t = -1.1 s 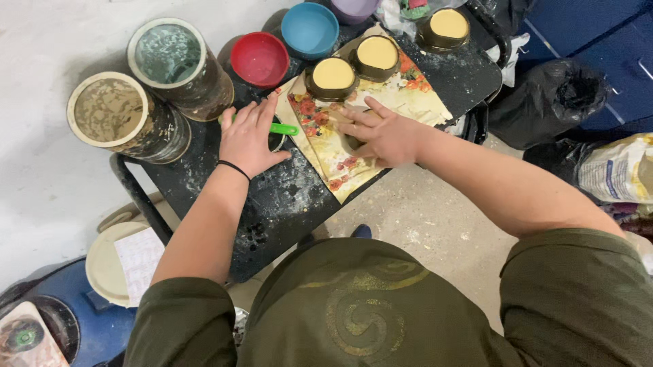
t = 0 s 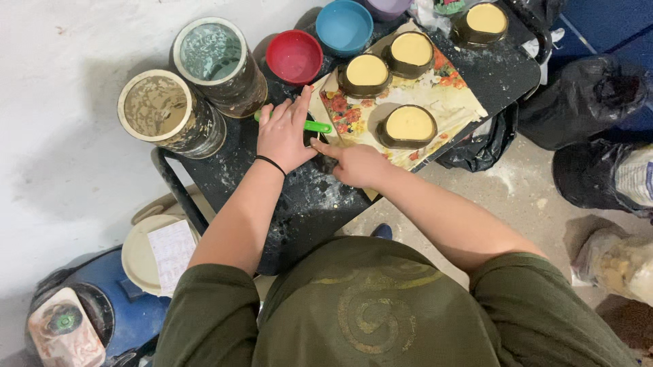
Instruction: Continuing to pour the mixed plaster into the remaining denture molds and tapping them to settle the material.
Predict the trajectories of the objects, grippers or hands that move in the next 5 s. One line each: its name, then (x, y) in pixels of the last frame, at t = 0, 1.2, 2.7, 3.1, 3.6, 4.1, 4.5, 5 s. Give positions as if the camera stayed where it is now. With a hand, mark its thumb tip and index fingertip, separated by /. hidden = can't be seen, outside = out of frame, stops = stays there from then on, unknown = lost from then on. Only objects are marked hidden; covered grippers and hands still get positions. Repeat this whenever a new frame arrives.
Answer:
left hand: (315, 145)/(306, 87) (391, 125)/(381, 119) (377, 128)/(369, 124) (377, 127)/(370, 124) (381, 128)/(374, 125) (381, 125)/(373, 123) (377, 126)/(368, 124) (385, 126)/(376, 122)
right hand: (335, 168)/(315, 142) (442, 127)/(439, 127) (439, 128)/(436, 129) (435, 127)/(433, 129) (436, 129)/(434, 132) (436, 127)/(434, 130) (442, 127)/(438, 129) (443, 128)/(438, 131)

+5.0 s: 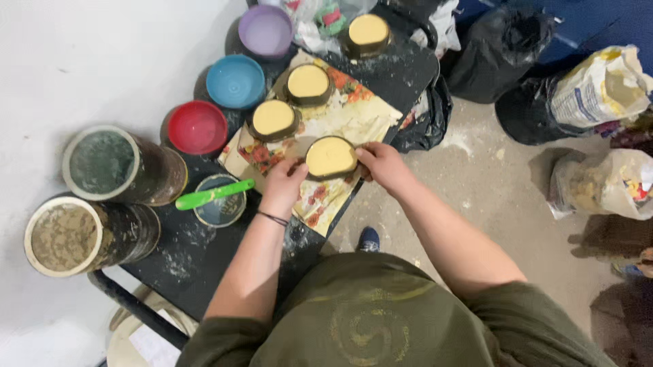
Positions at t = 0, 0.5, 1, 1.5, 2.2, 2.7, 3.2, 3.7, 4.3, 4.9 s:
left hand: (307, 164)/(300, 160) (306, 163)/(301, 160) (304, 159)/(300, 158) (306, 161)/(302, 159) (303, 162)/(296, 159) (306, 161)/(298, 157) (305, 162)/(299, 160) (307, 174)/(297, 165) (244, 227)/(207, 202) (242, 217)/(199, 174)
right hand: (358, 151)/(357, 152) (357, 150)/(358, 150) (357, 148)/(356, 149) (355, 148)/(355, 149) (356, 146)/(357, 146) (357, 145)/(359, 144) (357, 147)/(359, 148) (352, 143)/(357, 151) (267, 159)/(281, 167) (266, 216)/(262, 216)

